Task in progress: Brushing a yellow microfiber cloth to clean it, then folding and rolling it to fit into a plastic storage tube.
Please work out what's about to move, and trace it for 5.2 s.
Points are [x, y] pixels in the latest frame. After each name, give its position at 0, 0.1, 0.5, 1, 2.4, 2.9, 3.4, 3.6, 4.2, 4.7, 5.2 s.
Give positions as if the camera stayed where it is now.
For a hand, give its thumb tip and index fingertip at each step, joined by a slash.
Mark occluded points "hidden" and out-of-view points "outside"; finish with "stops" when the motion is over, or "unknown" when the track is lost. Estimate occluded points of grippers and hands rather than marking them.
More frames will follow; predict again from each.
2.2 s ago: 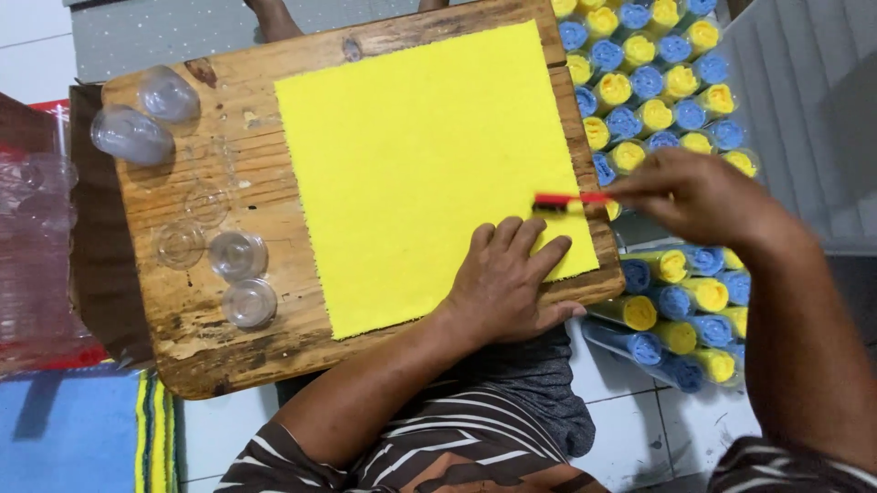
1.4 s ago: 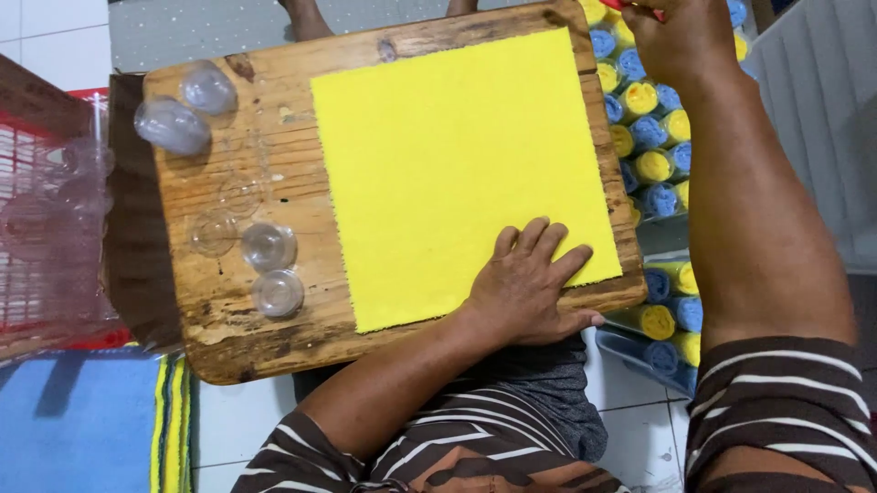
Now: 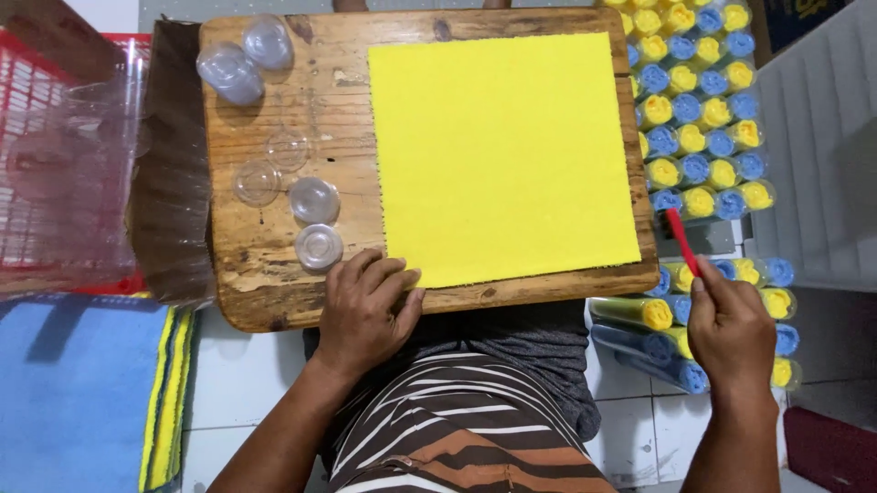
yellow microfiber cloth: [500, 156] [500, 156] [500, 156] [500, 156] [616, 261] [515, 193] [505, 185] [507, 183] [506, 166] stops
small red brush with black bristles: [688, 256] [678, 248] [457, 279] [580, 254] hidden outside [585, 1] outside [484, 250] [426, 282] [561, 266]
left hand: [423, 287]/[414, 277] [421, 291]/[414, 275] [408, 299]/[401, 279] [394, 296]/[388, 284] [299, 268]/[293, 267] [370, 58]/[363, 67] [379, 61]/[368, 54] [378, 56]/[371, 50] [413, 269]/[411, 249] [418, 309]/[401, 274] [424, 305]/[407, 272]
right hand: [693, 287]/[694, 259] [679, 280]/[682, 252] [487, 298]/[474, 270] [584, 277]/[593, 249] unknown

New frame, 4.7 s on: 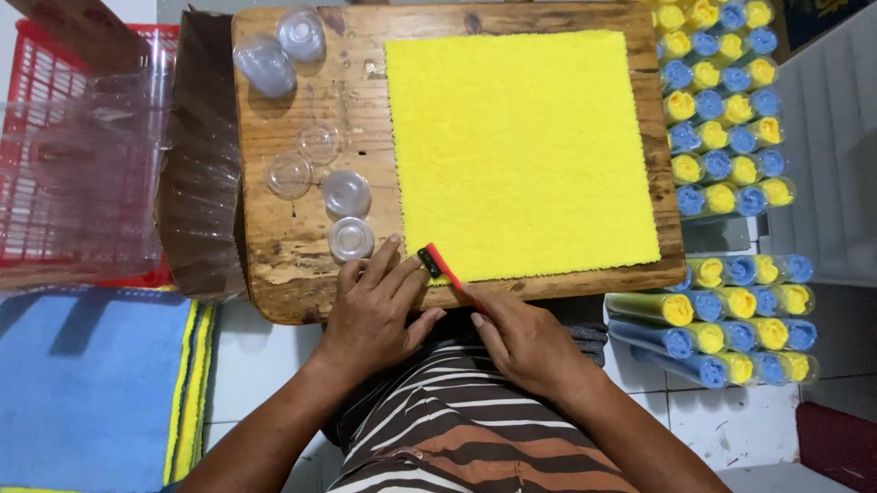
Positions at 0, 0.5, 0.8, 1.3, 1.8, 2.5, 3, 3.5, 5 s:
small red brush with black bristles: [454, 281] [584, 268] [709, 262] [464, 271] [674, 271] [478, 258] [702, 249] [464, 244] [574, 231]
left hand: [443, 308]/[427, 273] [448, 304]/[432, 272] [436, 291]/[427, 282] [433, 288]/[427, 265] [430, 289]/[425, 267] [435, 288]/[428, 253] [436, 290]/[433, 252] [428, 273]/[427, 243] [429, 257]/[428, 228]
right hand: [481, 319]/[456, 283] [603, 309]/[585, 269] [697, 308]/[703, 269] [491, 316]/[470, 275] [676, 312]/[673, 274] [496, 294]/[484, 259] [697, 289]/[700, 253] [496, 280]/[471, 247] [594, 267]/[571, 227]

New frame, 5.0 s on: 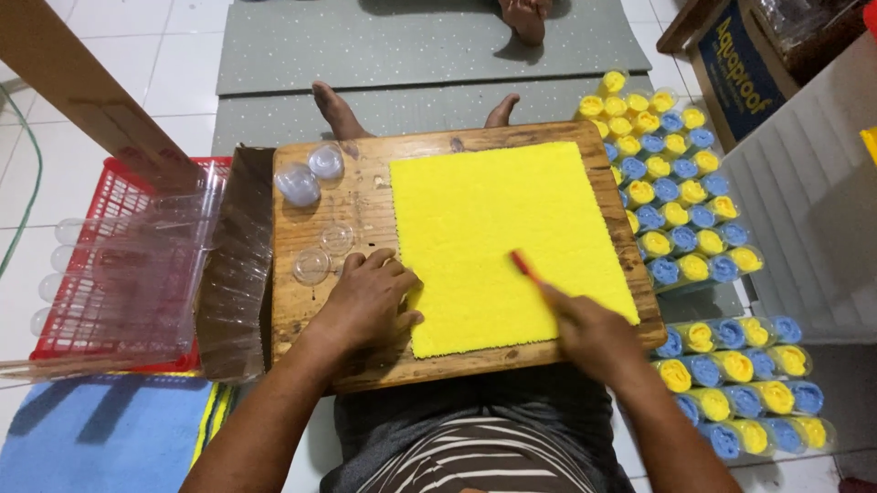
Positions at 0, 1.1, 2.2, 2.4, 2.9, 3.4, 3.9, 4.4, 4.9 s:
small red brush with black bristles: [539, 282] [581, 265] [621, 250] [582, 232] [483, 251] [623, 217] [462, 246] [619, 208] [453, 233]
left hand: [415, 315]/[414, 290] [414, 304]/[413, 276] [416, 296]/[413, 263] [416, 284]/[416, 260] [414, 281]/[416, 258] [418, 274]/[419, 254] [414, 266]/[415, 245] [414, 260]/[414, 242] [413, 255]/[414, 234]
right hand: [560, 312]/[537, 280] [600, 303]/[580, 268] [630, 283]/[619, 255] [590, 269]/[582, 235] [507, 279]/[485, 252] [621, 259]/[615, 226] [487, 272]/[466, 247] [612, 243]/[607, 217] [475, 263]/[456, 239]

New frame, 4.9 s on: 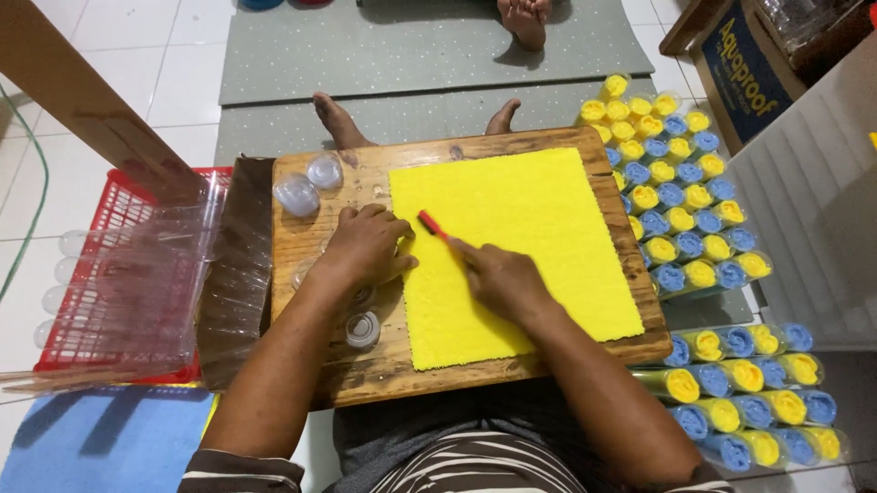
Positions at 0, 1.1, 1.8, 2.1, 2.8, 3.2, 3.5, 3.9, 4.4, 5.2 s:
small red brush with black bristles: [447, 238] [484, 214] [425, 218] [500, 203] [418, 206] [533, 182] [601, 160] [464, 284] [440, 349] [406, 150]
left hand: [408, 260]/[409, 239] [408, 248]/[407, 225] [405, 234]/[406, 212] [403, 235]/[403, 212] [403, 227]/[403, 202] [405, 228]/[402, 203] [402, 227]/[400, 202] [441, 375]/[426, 335] [436, 414]/[410, 366] [429, 411]/[410, 373]
right hand: [469, 268]/[450, 243] [505, 243]/[484, 221] [448, 245]/[429, 219] [516, 233]/[494, 208] [442, 232]/[422, 211] [544, 212]/[523, 188] [607, 186]/[600, 157] [496, 303]/[475, 287] [479, 363]/[445, 340] [424, 160]/[415, 151]

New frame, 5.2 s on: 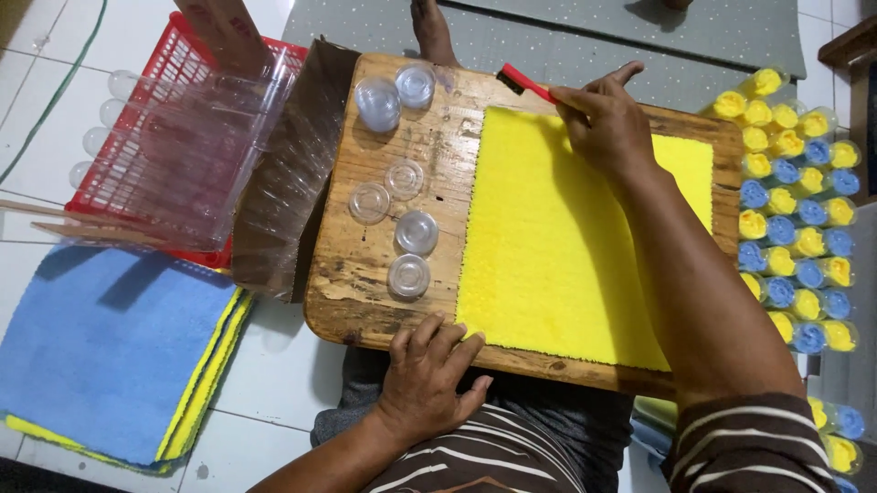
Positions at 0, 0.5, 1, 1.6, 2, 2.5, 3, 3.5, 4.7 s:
small red brush with black bristles: [544, 93] [525, 316] [550, 108] [552, 313] [573, 147] [568, 259] [582, 202] [589, 184] [613, 262]
left hand: [485, 379]/[477, 336] [503, 385]/[495, 335] [502, 387]/[498, 336] [529, 390]/[522, 331] [528, 388]/[527, 333] [539, 392]/[541, 336] [540, 389]/[543, 332] [550, 398]/[556, 341] [576, 394]/[583, 329]
right hand: [560, 111]/[553, 97] [556, 325]/[531, 311] [571, 119]/[562, 108] [588, 325]/[561, 309] [595, 152]/[580, 146] [603, 258]/[581, 256] [611, 208]/[593, 203] [625, 200]/[607, 198] [648, 268]/[625, 262]

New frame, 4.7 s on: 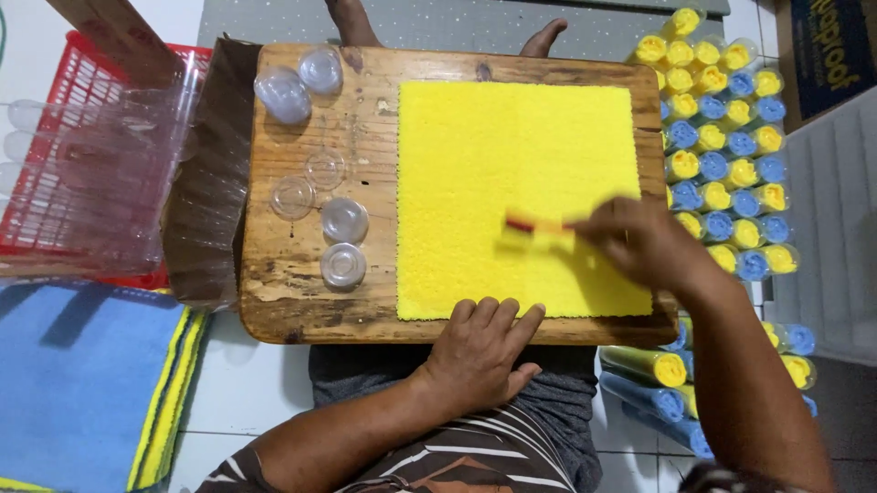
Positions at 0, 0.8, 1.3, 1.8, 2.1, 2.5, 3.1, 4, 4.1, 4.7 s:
small red brush with black bristles: [558, 229] [569, 87] [582, 285] [592, 120] [590, 92] [602, 284] [609, 94] [628, 157] [633, 118] [699, 177]
left hand: [535, 367]/[533, 302] [533, 359]/[535, 305] [554, 361]/[549, 299] [555, 357]/[556, 300] [567, 360]/[557, 308] [583, 359]/[573, 296] [582, 360]/[576, 300] [598, 363]/[591, 300] [599, 364]/[593, 299] [615, 362]/[601, 301]
right hand: [592, 231]/[570, 227] [595, 97]/[580, 82] [615, 284]/[599, 277] [612, 122]/[604, 115] [607, 98]/[597, 93] [636, 287]/[617, 278] [624, 101]/[621, 90] [651, 163]/[644, 150] [653, 122]/[650, 109] [712, 200]/[711, 193]

